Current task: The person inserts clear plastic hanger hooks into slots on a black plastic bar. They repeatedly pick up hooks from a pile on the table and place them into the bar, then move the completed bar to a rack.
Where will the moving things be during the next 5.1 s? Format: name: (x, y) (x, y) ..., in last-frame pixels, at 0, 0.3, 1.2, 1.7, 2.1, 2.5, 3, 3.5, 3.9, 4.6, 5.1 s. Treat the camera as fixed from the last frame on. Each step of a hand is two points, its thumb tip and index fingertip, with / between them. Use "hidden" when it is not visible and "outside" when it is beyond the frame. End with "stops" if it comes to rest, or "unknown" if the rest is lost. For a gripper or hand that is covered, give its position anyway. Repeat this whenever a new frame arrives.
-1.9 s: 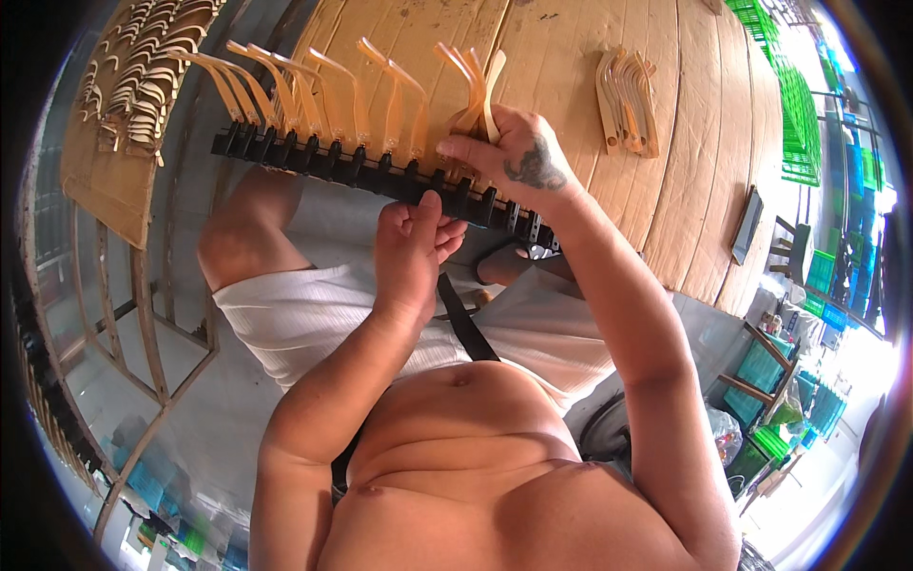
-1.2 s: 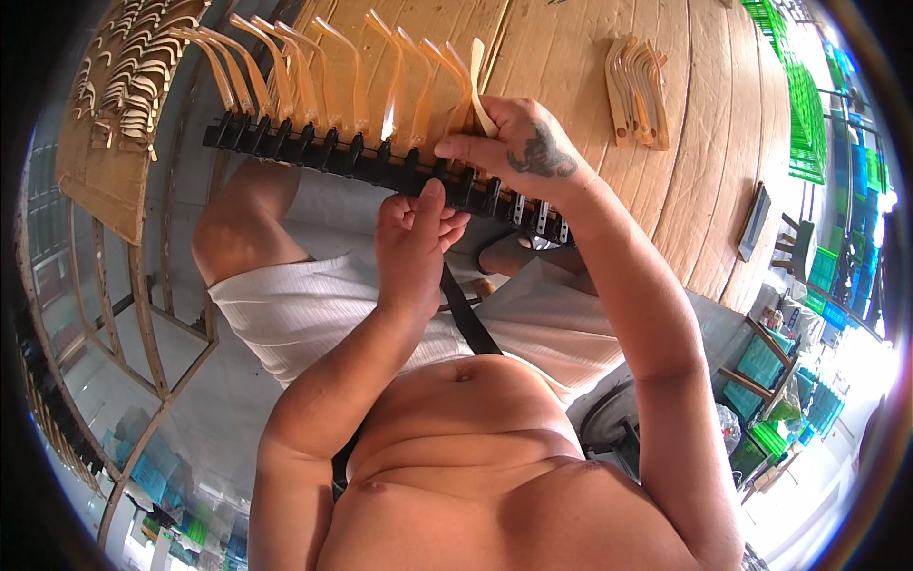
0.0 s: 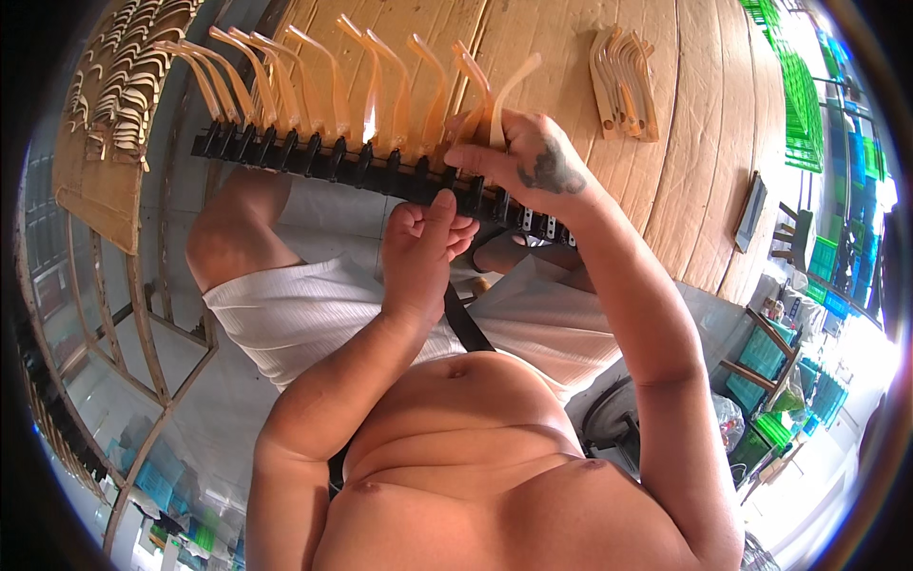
black plastic clip bar: (382, 180) (385, 180) (384, 181) (398, 185) (397, 185) (397, 186) (404, 187) (404, 187) (384, 180) (376, 171) (370, 166)
bunch of clear amber plastic hooks: (485, 103) (536, 117) (488, 110) (577, 131) (521, 124) (508, 124) hidden hidden hidden hidden hidden
bunch of clear amber plastic hooks: (618, 83) (618, 83) (618, 83) (618, 83) (618, 83) (618, 83) (613, 71) (590, 69) (549, 87) (589, 87) (604, 131)
left hand: (442, 194)/(443, 214) (443, 194)/(443, 213) (448, 198)/(446, 217) (478, 202)/(477, 224) (474, 203)/(472, 222) (474, 204)/(474, 223) (433, 192)/(439, 210) (459, 198)/(452, 215) (434, 198)/(434, 208) (438, 198)/(437, 212) (446, 191)/(447, 209)
right hand: (461, 150)/(468, 143) (485, 144)/(481, 134) (460, 153)/(466, 149) (529, 155)/(526, 149) (504, 152)/(501, 144) (499, 154)/(493, 148) (602, 100)/(632, 90) (591, 97)/(613, 81) (562, 109)/(577, 94) (569, 115)/(568, 86) (545, 125)/(552, 117)

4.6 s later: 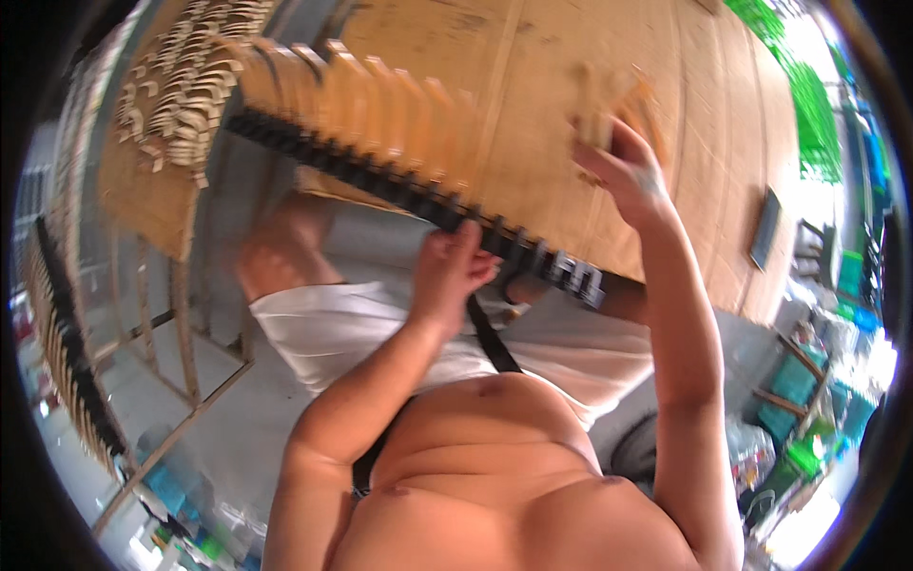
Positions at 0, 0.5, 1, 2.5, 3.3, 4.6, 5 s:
bunch of clear amber plastic hooks: (596, 121) (613, 160) (626, 134) (598, 267) (527, 159) (554, 186) (552, 179)
left hand: (469, 224)/(469, 238) (477, 219)/(478, 236) (491, 217)/(494, 234) (508, 283)/(511, 253) (465, 226)/(465, 242) (484, 237)/(487, 253) (484, 238)/(485, 255)
right hand: (579, 148)/(579, 123) (562, 158)/(568, 151) (573, 147)/(577, 144) (548, 315)/(541, 297) (501, 191)/(504, 188) (519, 203)/(517, 192) (517, 194)/(514, 186)

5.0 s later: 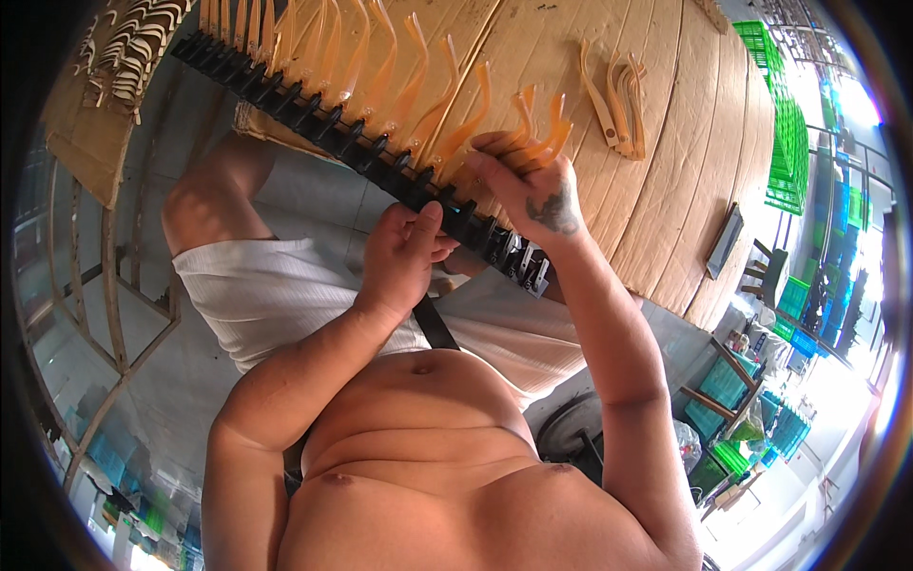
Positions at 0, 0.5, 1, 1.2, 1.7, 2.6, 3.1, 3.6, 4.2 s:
bunch of clear amber plastic hooks: (525, 150) (545, 155) (578, 176) (580, 176) (547, 155) (546, 172) (544, 171) (524, 168) (533, 177)
left hand: (434, 204)/(432, 223) (447, 216)/(447, 234) (460, 222)/(464, 234) (461, 220)/(465, 233) (458, 222)/(460, 242) (450, 212)/(454, 231) (456, 217)/(460, 233) (453, 220)/(458, 238) (470, 237)/(475, 260)
right hand: (481, 160)/(478, 151) (498, 176)/(493, 167) (539, 172)/(530, 153) (535, 174)/(523, 158) (504, 179)/(497, 170) (506, 177)/(505, 158) (501, 178)/(494, 167) (502, 182)/(492, 169) (510, 200)/(510, 192)

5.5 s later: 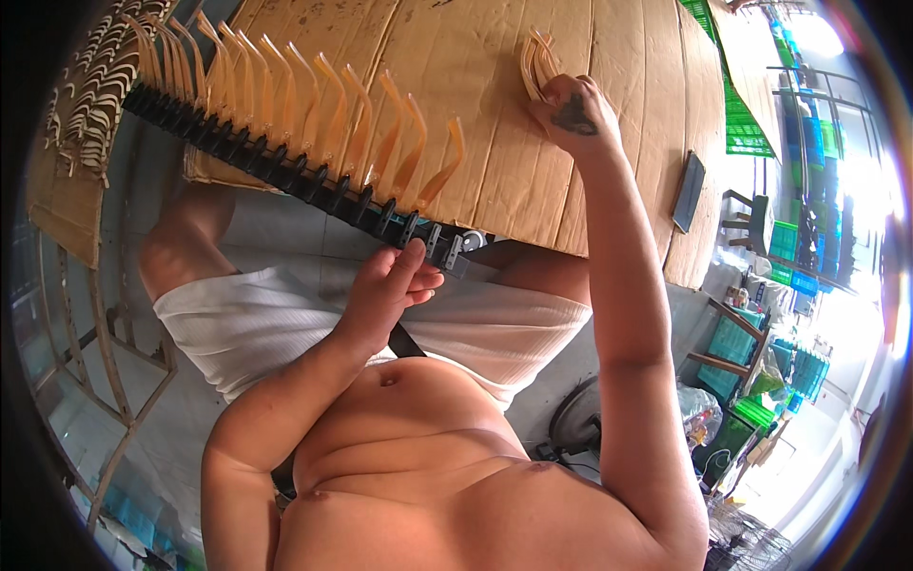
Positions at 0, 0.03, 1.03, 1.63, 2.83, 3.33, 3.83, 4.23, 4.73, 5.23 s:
black plastic clip bar: (282, 174) (284, 174) (291, 180) (291, 182) (297, 184) (290, 179) (282, 176) (285, 172) (323, 207) (366, 236)
bunch of clear amber plastic hooks: (541, 71) (543, 72) (508, 175) (472, 174) (492, 190) (546, 141) (533, 137) (540, 128) (552, 126) (552, 126)
left hand: (415, 242)/(423, 262) (415, 242)/(424, 262) (425, 242)/(429, 259) (424, 246)/(431, 265) (446, 255)/(455, 279) (441, 252)/(440, 256) (341, 196)/(353, 204) (323, 185)/(352, 202) (399, 229)/(417, 253) (294, 190)/(307, 202)
right hand: (531, 106)/(549, 92) (537, 109)/(552, 97) (488, 189)/(490, 176) (449, 211)/(453, 203) (471, 220)/(469, 216) (527, 179)/(527, 166) (458, 175)/(458, 160) (561, 136)/(506, 147) (586, 234)/(560, 226) (552, 326)/(561, 298)

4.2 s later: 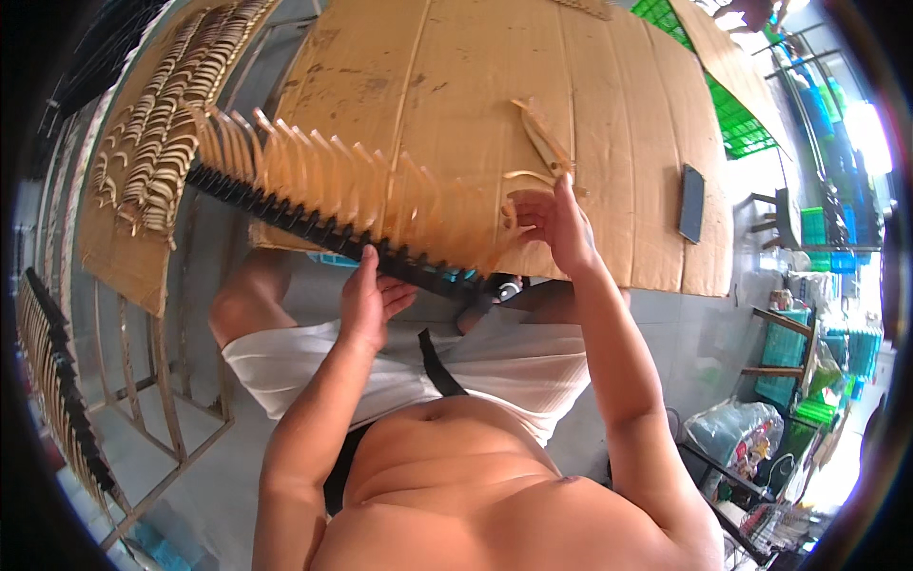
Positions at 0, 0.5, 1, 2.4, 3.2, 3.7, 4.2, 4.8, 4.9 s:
black plastic clip bar: (337, 238) (371, 263) (419, 283) (492, 301) (350, 306) (41, 303) (33, 281) (37, 291) (40, 279)
left hand: (369, 247)/(394, 262) (433, 278)/(452, 298) (345, 252)/(357, 262) (396, 271)/(400, 297) (342, 306)/(343, 287) (74, 318)/(95, 283) (190, 386)/(205, 372) (219, 374)/(232, 364) (219, 371)/(232, 361)
right hand: (551, 181)/(513, 200) (593, 262)/(572, 260) (579, 351)/(587, 327) (638, 352)/(640, 343) (598, 380)/(584, 368) (188, 280)/(181, 288) (79, 267)/(79, 271) (89, 298)/(79, 294) (102, 284)/(93, 273)

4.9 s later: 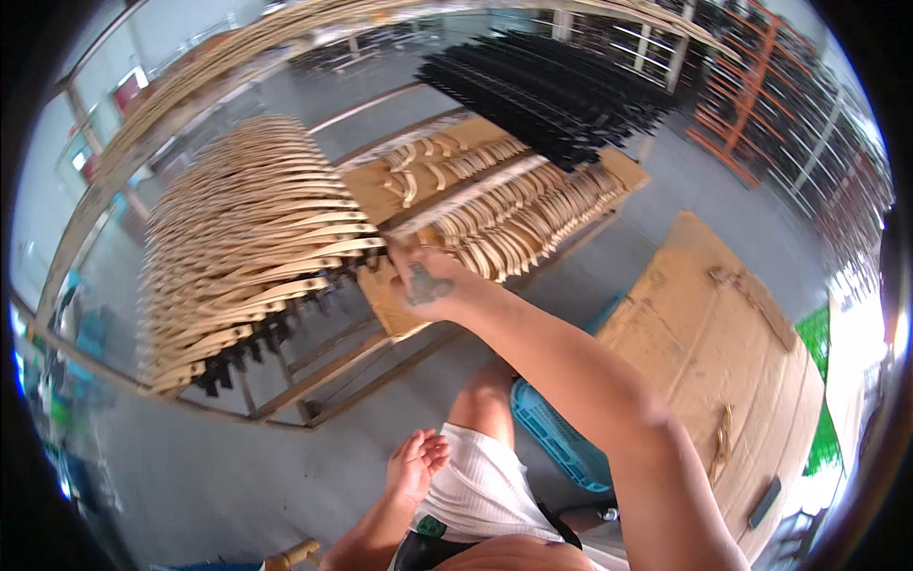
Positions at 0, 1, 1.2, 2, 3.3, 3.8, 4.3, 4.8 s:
black plastic clip bar: hidden (485, 110) (478, 171) (612, 477) (661, 502) (667, 505) (666, 504) (659, 499)
bunch of clear amber plastic hooks: (723, 437) (723, 437) (723, 437) (723, 437) (717, 429) (703, 420) (700, 423) (706, 432)
left hand: (418, 434)/(430, 435) (460, 377)/(472, 378) (478, 297)/(487, 292) (615, 443)/(619, 450) (585, 431)/(580, 444) (585, 427)/(579, 443) (584, 432)/(576, 444) (560, 442)/(554, 446)
right hand: (399, 282)/(390, 259) (530, 159)/(536, 162) (539, 256)/(541, 248) (675, 565)/(693, 544) (716, 442)/(717, 440) (693, 444)/(700, 435) (690, 447)/(698, 437) (702, 440)/(695, 444)

